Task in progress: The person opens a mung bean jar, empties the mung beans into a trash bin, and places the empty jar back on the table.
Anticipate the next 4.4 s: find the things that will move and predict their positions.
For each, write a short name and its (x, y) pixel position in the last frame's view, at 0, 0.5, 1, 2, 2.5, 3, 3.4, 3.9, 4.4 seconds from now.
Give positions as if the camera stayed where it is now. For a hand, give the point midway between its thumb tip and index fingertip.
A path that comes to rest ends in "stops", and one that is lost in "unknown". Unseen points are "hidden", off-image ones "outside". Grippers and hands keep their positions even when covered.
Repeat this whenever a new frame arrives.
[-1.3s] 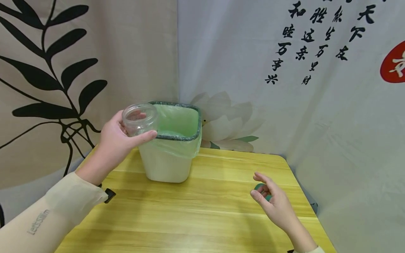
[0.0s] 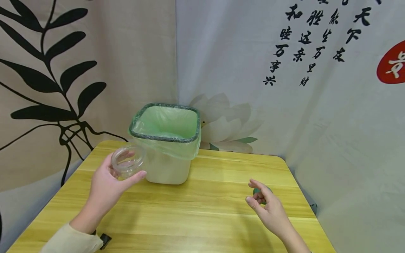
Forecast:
clear empty jar: (128, 162) (130, 166) (130, 167) (155, 180) (167, 188) (171, 191) (173, 194) (182, 195) (192, 194)
left hand: (134, 160) (135, 165) (136, 166) (157, 178) (169, 187) (172, 190) (174, 193) (182, 195) (192, 194)
right hand: (245, 188) (244, 189) (246, 189) (246, 189) (247, 192) (247, 195) (246, 196) (243, 199) (240, 201)

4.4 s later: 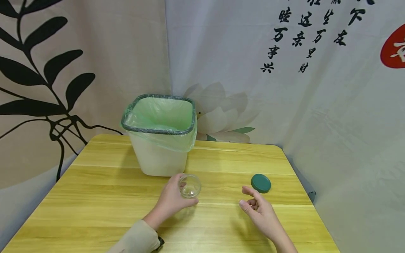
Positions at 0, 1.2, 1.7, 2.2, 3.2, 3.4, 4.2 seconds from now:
clear empty jar: (189, 188) (200, 182) (204, 180) (207, 179) (211, 178) stops
left hand: (189, 188) (199, 183) (202, 180) (206, 180) (209, 179) stops
right hand: (237, 193) (234, 197) (234, 197) (233, 200) stops

